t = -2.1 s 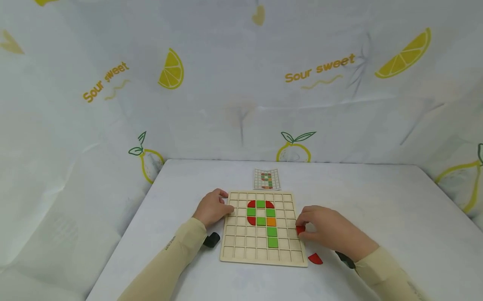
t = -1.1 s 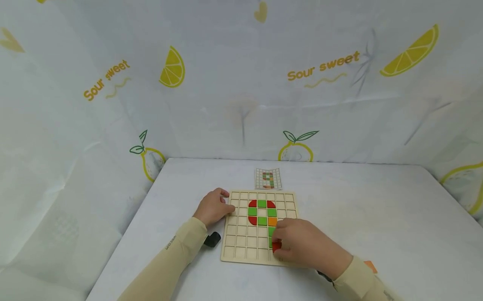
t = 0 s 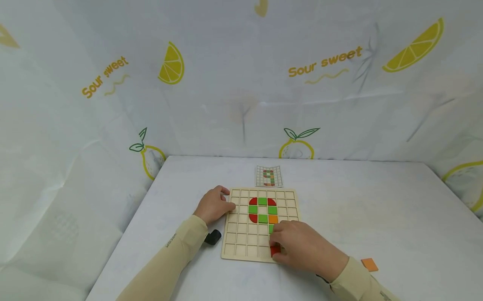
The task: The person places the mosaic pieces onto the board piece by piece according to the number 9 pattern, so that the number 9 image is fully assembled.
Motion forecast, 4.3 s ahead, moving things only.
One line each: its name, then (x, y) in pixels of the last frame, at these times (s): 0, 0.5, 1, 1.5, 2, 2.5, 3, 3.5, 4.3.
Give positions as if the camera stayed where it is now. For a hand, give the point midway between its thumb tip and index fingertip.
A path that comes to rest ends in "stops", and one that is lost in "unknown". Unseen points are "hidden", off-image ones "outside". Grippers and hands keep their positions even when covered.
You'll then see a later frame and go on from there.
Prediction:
orange square mosaic piece: (370, 264) (370, 264) (370, 264) (370, 264) (371, 265) (372, 266) (369, 264) (340, 245) (276, 237)
right hand: (281, 256) (281, 256) (280, 256) (285, 251) (339, 256) (377, 271) (377, 269) (348, 251) (283, 244)

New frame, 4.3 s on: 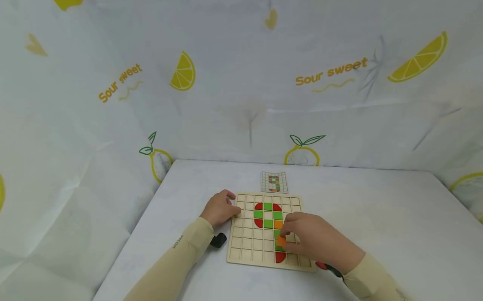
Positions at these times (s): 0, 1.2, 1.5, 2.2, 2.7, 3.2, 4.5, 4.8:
orange square mosaic piece: (281, 241) (270, 253) stops
right hand: (288, 248) (278, 258) (279, 260) (279, 260) (277, 260) (277, 260) (336, 270) (337, 266)

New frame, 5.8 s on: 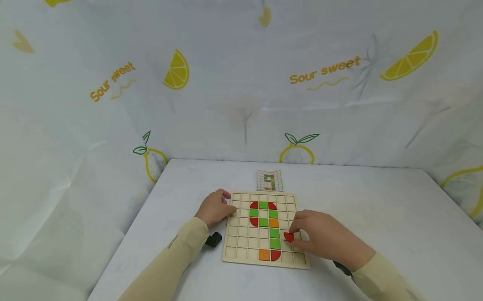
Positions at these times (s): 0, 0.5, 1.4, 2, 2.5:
red quarter-circle mosaic piece: (289, 237) (263, 238) (253, 250) stops
right hand: (297, 245) (271, 245) (263, 254) stops

